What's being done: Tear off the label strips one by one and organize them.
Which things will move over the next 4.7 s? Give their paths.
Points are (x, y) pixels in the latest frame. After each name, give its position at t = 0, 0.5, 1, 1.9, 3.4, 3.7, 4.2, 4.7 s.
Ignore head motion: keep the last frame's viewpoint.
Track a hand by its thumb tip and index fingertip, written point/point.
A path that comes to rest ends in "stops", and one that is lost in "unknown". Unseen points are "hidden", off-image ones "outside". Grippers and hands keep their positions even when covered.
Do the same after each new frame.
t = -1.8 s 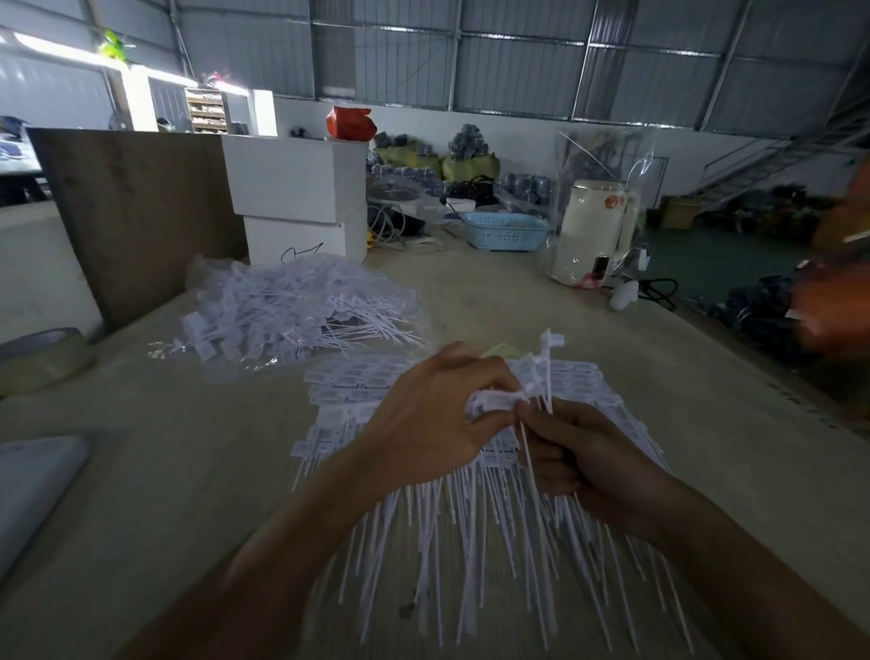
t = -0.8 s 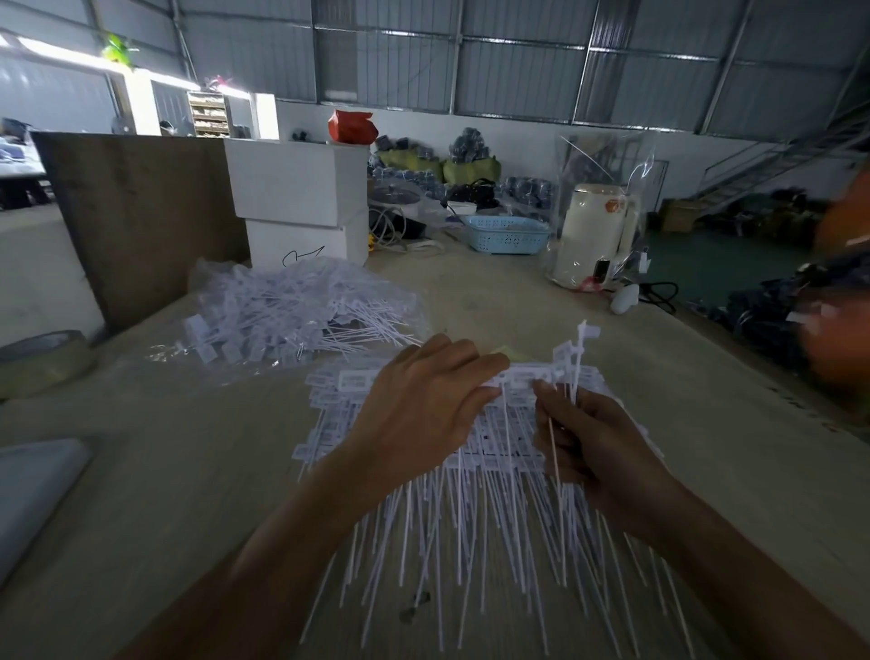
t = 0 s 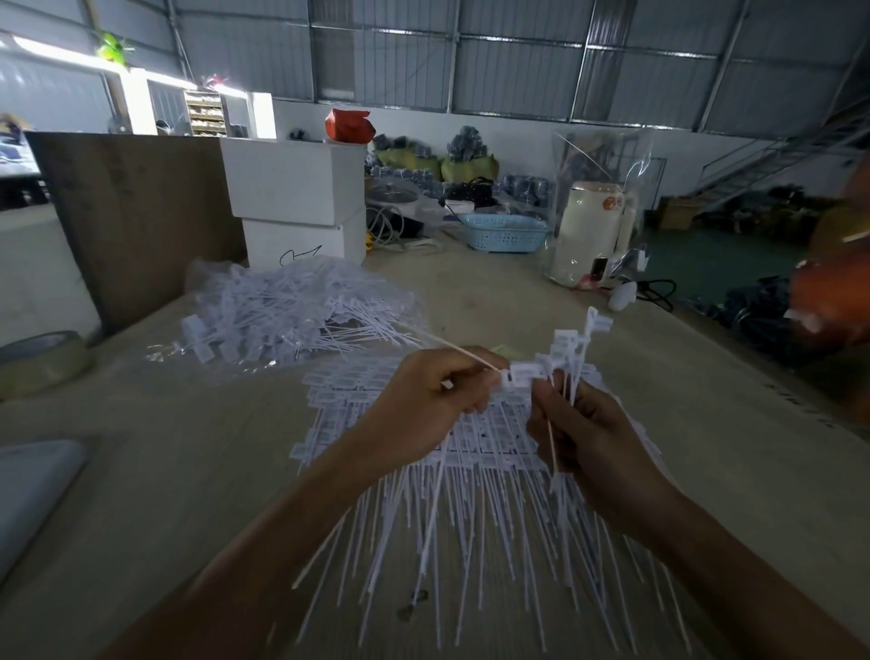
bunch of white label ties: (574, 374) (555, 382) (554, 382) (561, 381) (568, 380) (568, 381) (552, 382) (550, 380)
connected row of white label ties: (492, 378) (481, 366) (475, 371) (489, 391) (487, 391) (491, 388) (482, 361) (481, 360)
left hand: (490, 372)/(500, 388) (475, 359)/(491, 348) (478, 365)/(492, 350) (485, 403)/(514, 358) (488, 397)/(480, 410) (489, 385)/(500, 386) (484, 357)/(489, 355) (473, 359)/(487, 363)
right hand: (537, 385)/(550, 422) (530, 390)/(552, 436) (531, 390)/(545, 433) (533, 389)/(537, 422) (535, 393)/(542, 432) (537, 390)/(543, 430) (520, 417)/(509, 432) (529, 399)/(517, 438)

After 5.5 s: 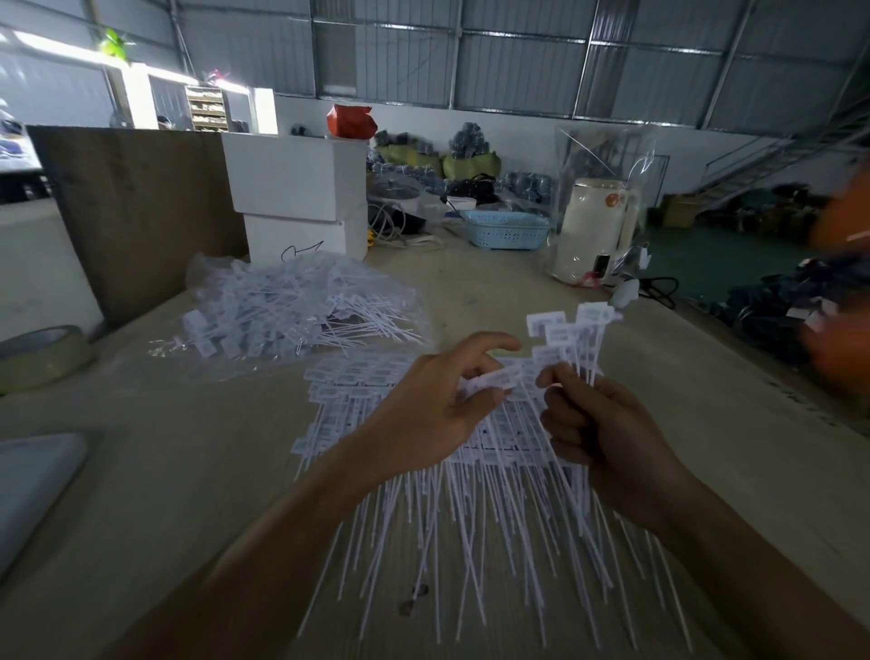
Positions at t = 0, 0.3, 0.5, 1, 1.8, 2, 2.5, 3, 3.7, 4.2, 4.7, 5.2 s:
bunch of white label ties: (582, 365) (559, 373) (576, 366) (571, 370) (570, 372) (570, 372) (569, 370) (551, 377) (563, 373) stops
connected row of white label ties: (492, 381) (491, 393) (500, 382) (497, 386) (494, 394) (494, 394) (494, 383) (482, 365) (481, 384) (502, 375) (507, 385) (512, 373)
left hand: (504, 385)/(521, 341) (516, 399)/(520, 348) (500, 396)/(509, 351) (496, 379)/(497, 385) (488, 387)/(493, 405) (490, 389)/(497, 406) (497, 380)/(502, 378) (490, 361)/(492, 382) (479, 361)/(502, 318) (499, 383)/(512, 349) (490, 374)/(501, 388) (491, 365)/(513, 364)
right hand: (559, 369)/(539, 392) (530, 393)/(537, 428) (546, 380)/(553, 413) (542, 384)/(551, 430) (543, 387)/(560, 433) (543, 386)/(556, 432) (541, 379)/(543, 422) (528, 386)/(553, 436) (545, 377)/(534, 422) (540, 380)/(546, 416) (541, 388)/(553, 419) (541, 378)/(553, 417)

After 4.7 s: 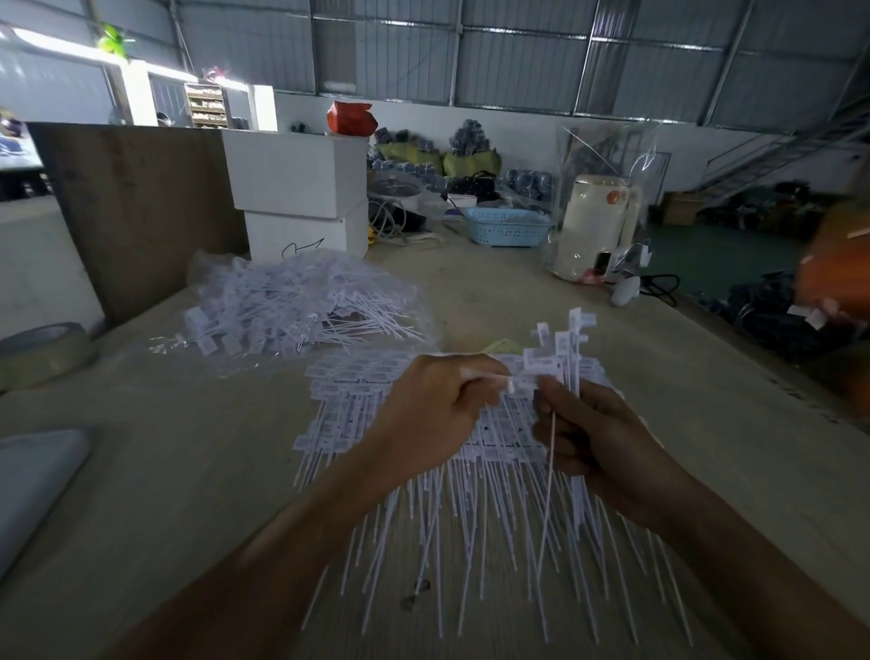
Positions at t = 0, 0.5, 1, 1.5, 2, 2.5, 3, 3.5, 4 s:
bunch of white label ties: (570, 367) (567, 365) (568, 364) (576, 361) (550, 369) (612, 322) (474, 362) (415, 339) (428, 334)
left hand: (491, 370)/(502, 384) (492, 361)/(514, 360) (497, 362)/(509, 370) (505, 384)/(526, 347) (506, 356)/(517, 336) (532, 355)/(517, 293) (507, 316)/(489, 286) (423, 279)/(417, 270) (406, 290)/(415, 275)
right hand: (542, 383)/(554, 414) (542, 373)/(554, 412) (541, 374)/(559, 415) (561, 364)/(560, 411) (527, 384)/(521, 410) (589, 332)/(558, 371) (461, 398)/(445, 417) (452, 393)/(439, 432) (449, 387)/(469, 427)

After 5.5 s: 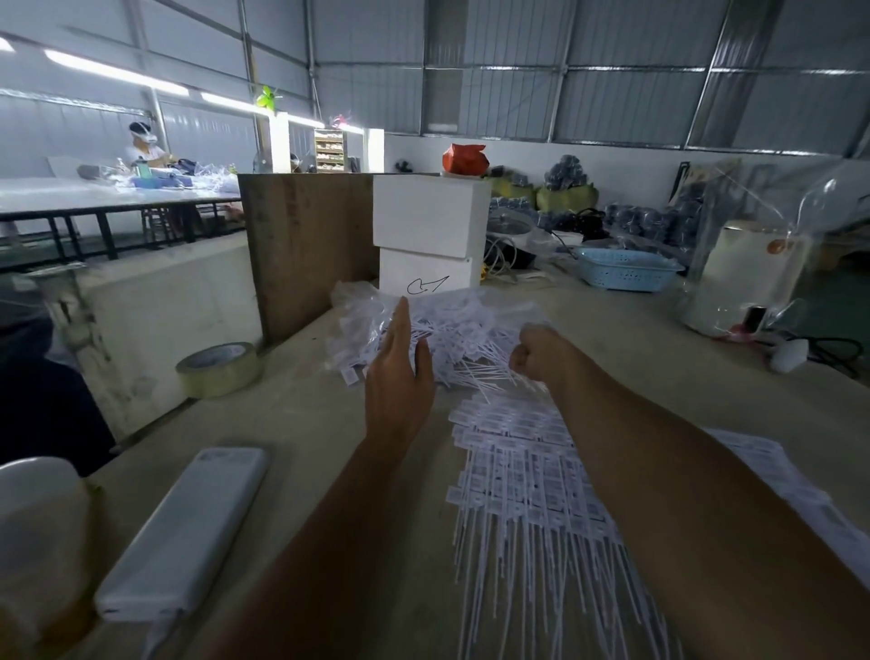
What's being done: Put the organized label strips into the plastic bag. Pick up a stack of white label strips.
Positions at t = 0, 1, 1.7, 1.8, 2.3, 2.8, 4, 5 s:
stack of white label tie rows: (585, 520) (619, 520) (656, 560) (656, 537) (713, 557) stops
connected row of white label ties: hidden (613, 427) (640, 446) (638, 432) (654, 414) (659, 378) (579, 443) (582, 457)
left hand: (424, 337)/(397, 298) (564, 448)/(559, 410) (592, 481)/(595, 431) (589, 460)/(592, 425) (603, 398)/(596, 392) (581, 361)/(580, 358) (698, 453)/(691, 421) (706, 451)/(694, 448)
right hand: (529, 339)/(516, 339) (705, 459)/(695, 437) (718, 482)/(716, 453) (707, 462)/(708, 438) (722, 435)/(735, 444) (811, 414)/(790, 427) (759, 447)/(725, 455) (757, 446)/(752, 468)

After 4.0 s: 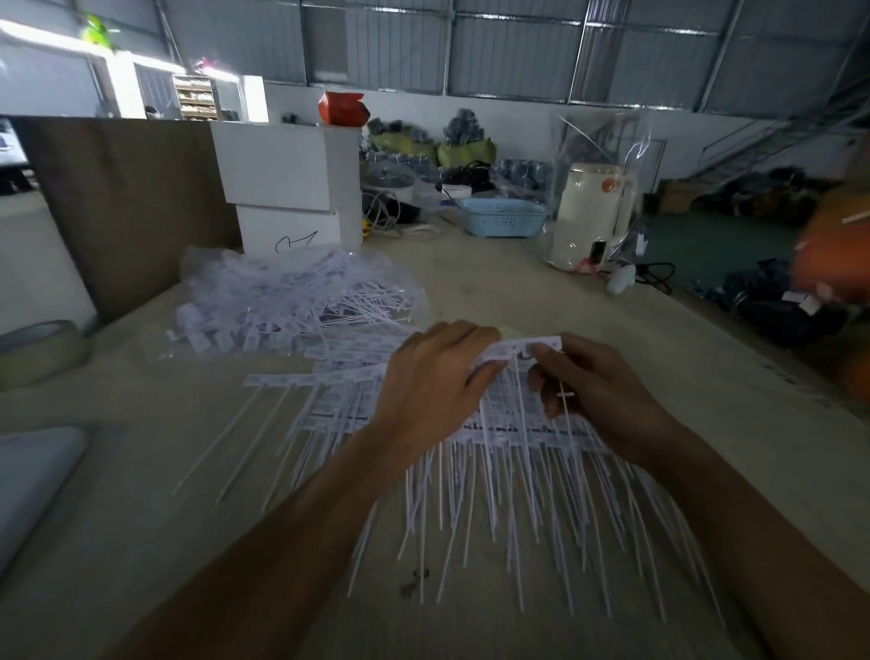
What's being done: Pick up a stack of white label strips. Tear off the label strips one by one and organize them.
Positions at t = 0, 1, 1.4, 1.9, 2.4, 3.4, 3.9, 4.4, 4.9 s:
connected row of white label ties: (401, 367) (399, 378) (401, 385) (399, 389) (403, 375) (400, 377) (392, 382) (389, 389) (374, 397)
small bunch of white label ties: hidden hidden hidden hidden hidden hidden (621, 330) (520, 361) (532, 355)
left hand: (496, 359)/(492, 334) (495, 356)/(493, 356) (496, 356)/(498, 376) (506, 361)/(503, 352) (513, 378)/(514, 357) (506, 374)/(514, 365) (509, 381)/(513, 371) (519, 385)/(494, 365) (492, 372)/(489, 354)
right hand: (535, 346)/(518, 358) (532, 344)/(529, 364) (530, 352)/(520, 359) (543, 342)/(527, 372) (544, 345)/(557, 381) (559, 339)/(552, 363) (624, 326)/(612, 333) (516, 357)/(550, 387) (526, 350)/(517, 389)

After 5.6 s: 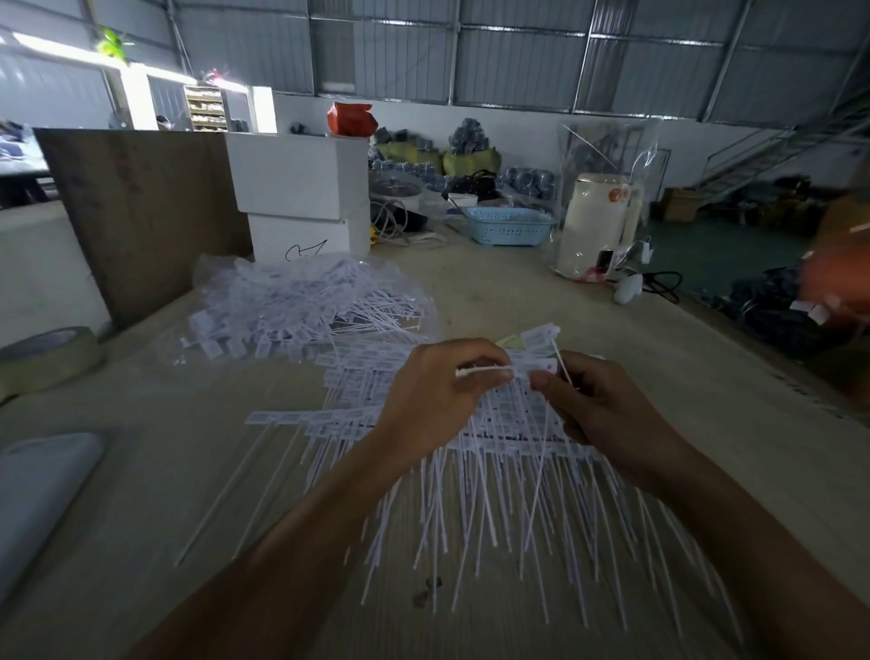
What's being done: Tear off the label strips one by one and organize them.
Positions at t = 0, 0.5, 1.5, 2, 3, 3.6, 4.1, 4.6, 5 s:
connected row of white label ties: (387, 411) (386, 415) (384, 416) (381, 413) (388, 384) (389, 388) (387, 405) (390, 418) (389, 413)
small bunch of white label ties: (555, 354) (540, 367) (545, 373) (574, 354) (562, 349) (565, 346) (572, 339) (571, 340) (565, 338)
left hand: (506, 366)/(508, 371) (505, 367)/(512, 358) (500, 370)/(504, 380) (500, 383)/(513, 360) (490, 386)/(509, 339) (493, 373)/(496, 361) (497, 367)/(505, 368) (489, 364)/(502, 379) (506, 365)/(515, 360)
right hand: (533, 371)/(534, 395) (531, 373)/(522, 399) (538, 377)/(558, 406) (570, 350)/(562, 374) (537, 368)/(538, 396) (541, 365)/(530, 400) (540, 367)/(533, 404) (542, 366)/(536, 406) (546, 355)/(545, 409)

